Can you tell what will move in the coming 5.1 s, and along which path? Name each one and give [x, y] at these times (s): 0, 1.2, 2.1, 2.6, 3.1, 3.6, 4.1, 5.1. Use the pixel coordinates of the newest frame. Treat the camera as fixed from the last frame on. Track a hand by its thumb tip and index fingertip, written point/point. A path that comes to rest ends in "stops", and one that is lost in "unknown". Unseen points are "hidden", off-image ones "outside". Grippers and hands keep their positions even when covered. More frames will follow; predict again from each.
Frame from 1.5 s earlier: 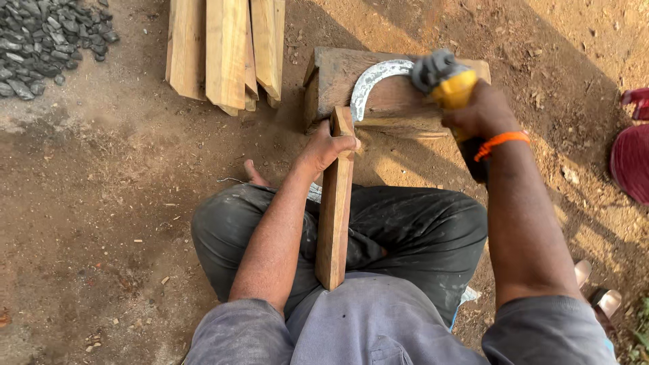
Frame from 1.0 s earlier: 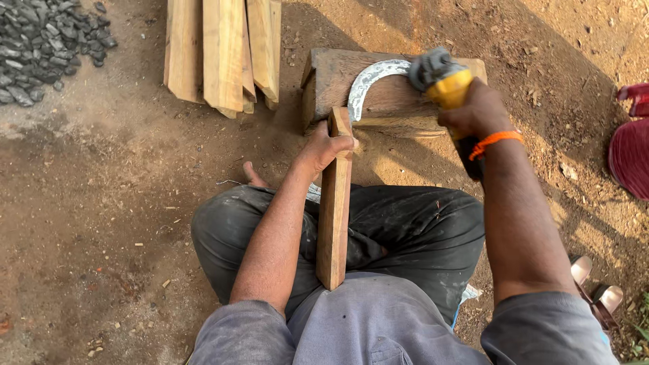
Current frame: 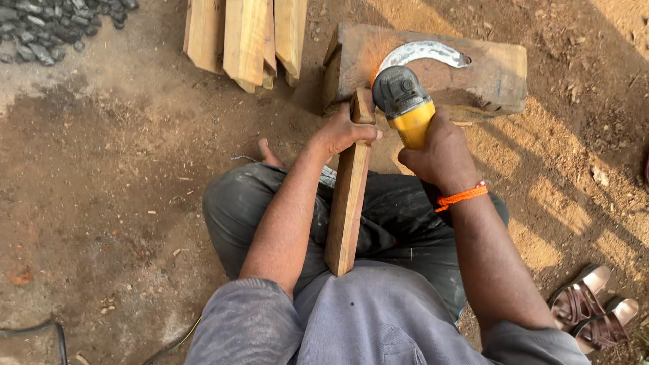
yellow and black angle grinder: [414, 126] [508, 101] [508, 96] [477, 80] [457, 70] [474, 73] [524, 167] [516, 177]
sickle with wooden handle: [357, 147] [356, 149] [356, 148] [357, 148] [356, 148] [359, 149] [366, 146] [311, 112]
left hand: [375, 136]/[361, 109] [375, 140]/[358, 109] [375, 140]/[354, 105] [376, 138]/[358, 108] [377, 138]/[363, 105] [376, 141]/[358, 109] [343, 169]/[353, 130] [241, 149]/[253, 59]
right hand: [404, 150]/[434, 117] [487, 119]/[515, 93] [489, 112]/[501, 95] [464, 106]/[484, 80] [446, 95]/[460, 69] [457, 103]/[470, 80] [517, 175]/[514, 151] [509, 183]/[505, 155]

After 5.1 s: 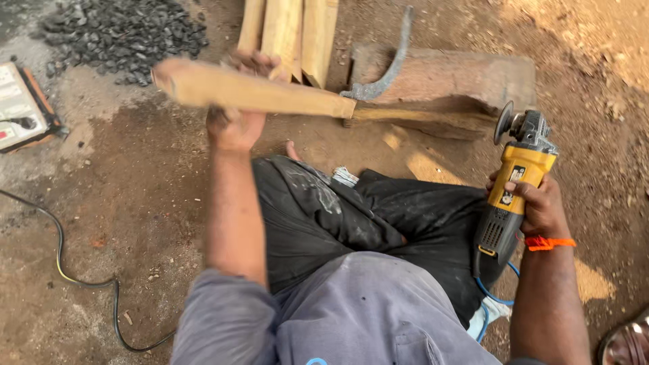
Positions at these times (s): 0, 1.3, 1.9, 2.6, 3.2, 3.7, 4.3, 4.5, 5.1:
yellow and black angle grinder: [518, 180] [463, 110] [430, 100] [444, 105] [445, 102] [431, 109] [408, 111] [429, 104] [449, 95]
sickle with wooden handle: [289, 99] [278, 93] [279, 97] [312, 112] [315, 113] stops
left hand: [235, 119]/[249, 64] [196, 76]/[186, 65] [210, 69]/[196, 75] [248, 93]/[247, 100] [253, 96]/[249, 102] [254, 95]/[248, 101] stops
right hand: [509, 185]/[507, 160] [448, 126]/[463, 93] [421, 123]/[439, 90] [439, 129]/[461, 96] [433, 128]/[458, 95] [423, 135]/[447, 99] [404, 137]/[423, 103] [417, 130]/[442, 96] [433, 120]/[461, 91]

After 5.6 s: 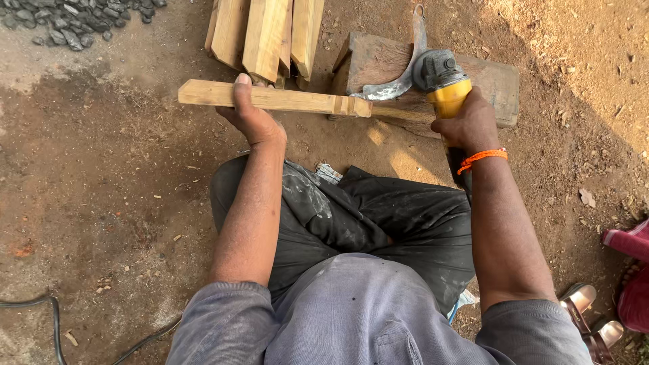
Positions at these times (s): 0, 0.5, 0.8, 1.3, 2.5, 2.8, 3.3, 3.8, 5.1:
yellow and black angle grinder: [449, 101] [447, 95] [425, 103] [412, 101] [423, 106] [434, 101] [418, 117] [445, 108] [446, 121]
sickle with wooden handle: [313, 102] [311, 103] [312, 104] [310, 101] [310, 105] [311, 105] [314, 106] [313, 106] [273, 84]
left hand: [242, 81]/[220, 89] [242, 81]/[222, 87] [243, 83]/[227, 86] [242, 81]/[224, 87] [242, 84]/[223, 88] [242, 82]/[222, 87] [246, 81]/[227, 86] [243, 83]/[228, 86] [163, 13]/[155, 1]
right hand: [429, 128]/[457, 99] [427, 121]/[456, 92] [415, 130]/[440, 99] [406, 130]/[430, 98] [412, 132]/[432, 105] [421, 128]/[441, 95] [411, 139]/[432, 103] [430, 135]/[454, 101] [433, 146]/[455, 109]

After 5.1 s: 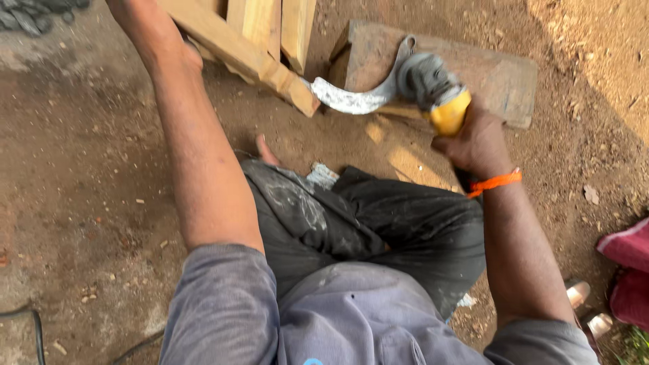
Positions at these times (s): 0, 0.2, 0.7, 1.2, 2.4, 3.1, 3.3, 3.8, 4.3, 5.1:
yellow and black angle grinder: [449, 114] [440, 120] [440, 118] [442, 108] [440, 107] [432, 99] [436, 101] [486, 89] [476, 118] [471, 121]
sickle with wooden handle: [262, 67] [263, 64] [262, 67] [260, 67] [259, 66] [253, 64] [249, 61] [262, 68] [282, 67] [277, 68]
right hand: [435, 140]/[459, 99] [428, 145]/[451, 112] [425, 145]/[451, 110] [430, 134]/[451, 98] [430, 132]/[452, 95] [418, 128]/[441, 79] [424, 126]/[434, 85] [464, 109]/[486, 74] [461, 142]/[477, 111] [462, 139]/[463, 111]

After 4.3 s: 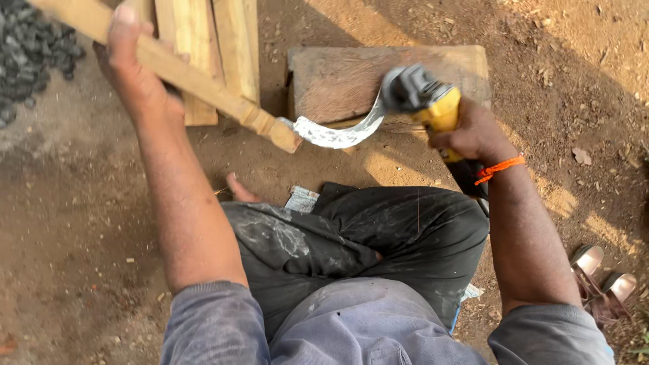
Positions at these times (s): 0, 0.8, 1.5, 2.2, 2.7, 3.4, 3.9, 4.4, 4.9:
yellow and black angle grinder: [444, 117] [439, 121] [445, 113] [437, 116] [431, 138] [437, 110] [421, 133] [421, 127] [438, 107]
left hand: [133, 20]/[137, 16] [129, 28]/[110, 17] [127, 26]/[114, 18] [127, 24]/[121, 17] [121, 17]/[104, 9] [126, 25]/[112, 14] [131, 39]/[119, 20] [133, 41]/[110, 22] [142, 41]/[107, 23]
right hand: [434, 143]/[444, 109] [433, 141]/[430, 112] [428, 137]/[447, 94] [427, 143]/[445, 109] [422, 151]/[433, 108] [425, 134]/[447, 95] [415, 156]/[433, 114] [415, 156]/[436, 118] [424, 128]/[446, 94]

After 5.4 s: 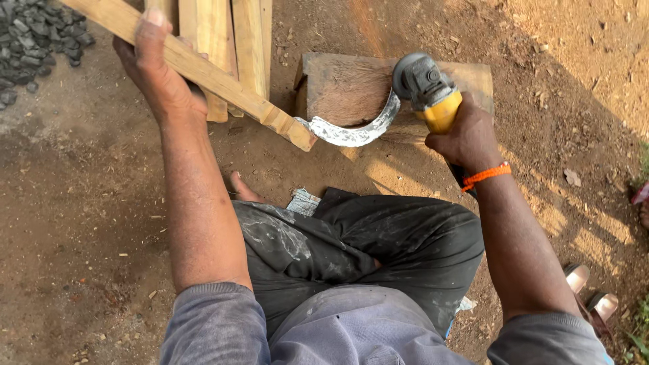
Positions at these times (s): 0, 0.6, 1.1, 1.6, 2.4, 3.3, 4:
yellow and black angle grinder: [442, 113] [440, 109] [439, 100] [443, 93] [443, 93] [442, 110] [441, 99]

